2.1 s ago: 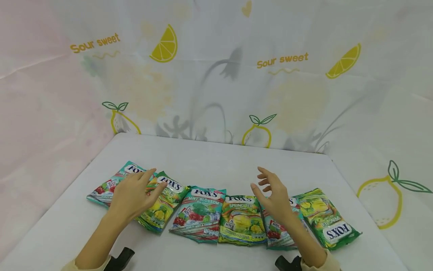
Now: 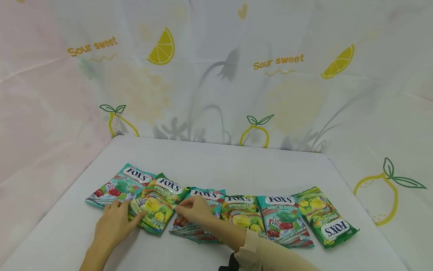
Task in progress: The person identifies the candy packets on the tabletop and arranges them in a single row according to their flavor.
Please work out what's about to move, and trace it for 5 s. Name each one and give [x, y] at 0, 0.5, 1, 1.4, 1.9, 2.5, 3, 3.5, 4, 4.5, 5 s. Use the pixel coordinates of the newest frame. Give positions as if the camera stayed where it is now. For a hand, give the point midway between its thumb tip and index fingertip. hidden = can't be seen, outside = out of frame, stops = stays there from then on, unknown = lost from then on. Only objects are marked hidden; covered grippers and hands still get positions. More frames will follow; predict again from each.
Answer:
green and yellow Fox's candy packet: [158, 204] [158, 204] [157, 202] [160, 197] [161, 190] [164, 183] [166, 174] [166, 169] [166, 164] [166, 157] [165, 152]
left hand: [131, 210] [132, 210] [133, 205] [134, 201] [137, 196] [139, 192] [140, 183] [142, 178] [143, 172] [144, 163] [144, 158]
right hand: [171, 211] [160, 220] [158, 218] [162, 211] [166, 207] [171, 199] [176, 190] [179, 184] [179, 177] [174, 168] [173, 163]

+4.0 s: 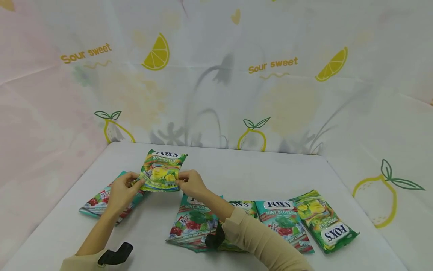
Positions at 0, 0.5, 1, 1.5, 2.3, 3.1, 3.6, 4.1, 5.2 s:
green and yellow Fox's candy packet: [162, 171] [162, 164] [161, 158] [157, 157] [156, 157] stops
left hand: [139, 180] [140, 170] [140, 164] [136, 163] [135, 162] [134, 164] [160, 178] [172, 192] [201, 217]
right hand: [175, 184] [170, 174] [169, 169] [169, 166] [162, 167] [159, 173] [168, 179] [187, 189] [233, 210]

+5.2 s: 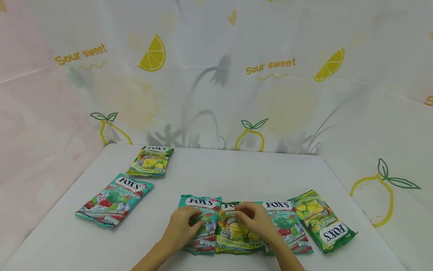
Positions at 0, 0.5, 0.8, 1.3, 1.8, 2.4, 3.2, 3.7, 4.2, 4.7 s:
green and yellow Fox's candy packet: [238, 228] [238, 228] [238, 228] [238, 228] [238, 228] [239, 228] [237, 225] [238, 222] [237, 220] [235, 216]
teal Fox's Mint Blossom candy packet: [196, 224] [196, 224] [196, 224] [196, 224] [192, 223] [185, 221] stops
left hand: [200, 220] [210, 223] [215, 226] [221, 231] [221, 233] [217, 247] [222, 238] [221, 235] [220, 234] [219, 230]
right hand: [231, 213] [242, 217] [245, 218] [248, 224] [253, 231] [253, 245] [249, 239] [249, 236] [248, 234] [246, 229]

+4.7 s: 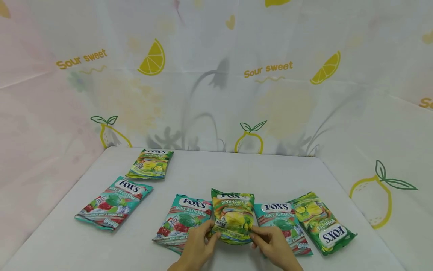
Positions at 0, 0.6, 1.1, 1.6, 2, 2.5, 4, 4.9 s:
green and yellow Fox's candy packet: [233, 217] [224, 204] [216, 194] [210, 186] [205, 181] [200, 177] [186, 170] [187, 167]
left hand: [218, 232] [209, 220] [202, 210] [195, 200] [191, 194] [184, 188] [169, 180] [168, 172]
right hand: [245, 231] [236, 218] [228, 208] [221, 198] [216, 192] [209, 186] [193, 176] [196, 174]

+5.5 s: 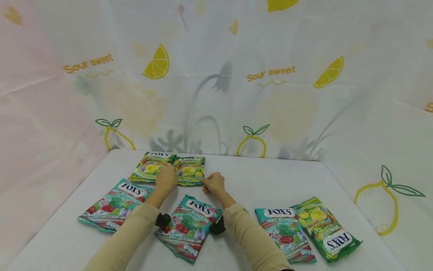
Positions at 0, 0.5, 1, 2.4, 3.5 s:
left hand: [168, 178] [171, 185] [182, 189] [231, 217] [278, 239]
right hand: [197, 183] [199, 181] [202, 180] [254, 212] [320, 228]

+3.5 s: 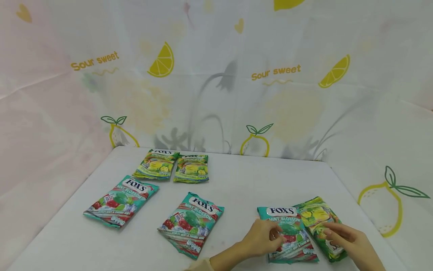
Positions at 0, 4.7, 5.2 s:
green and yellow Fox's candy packet: [324, 226] [310, 225] [295, 217]
left hand: [280, 238] [287, 233] [271, 226]

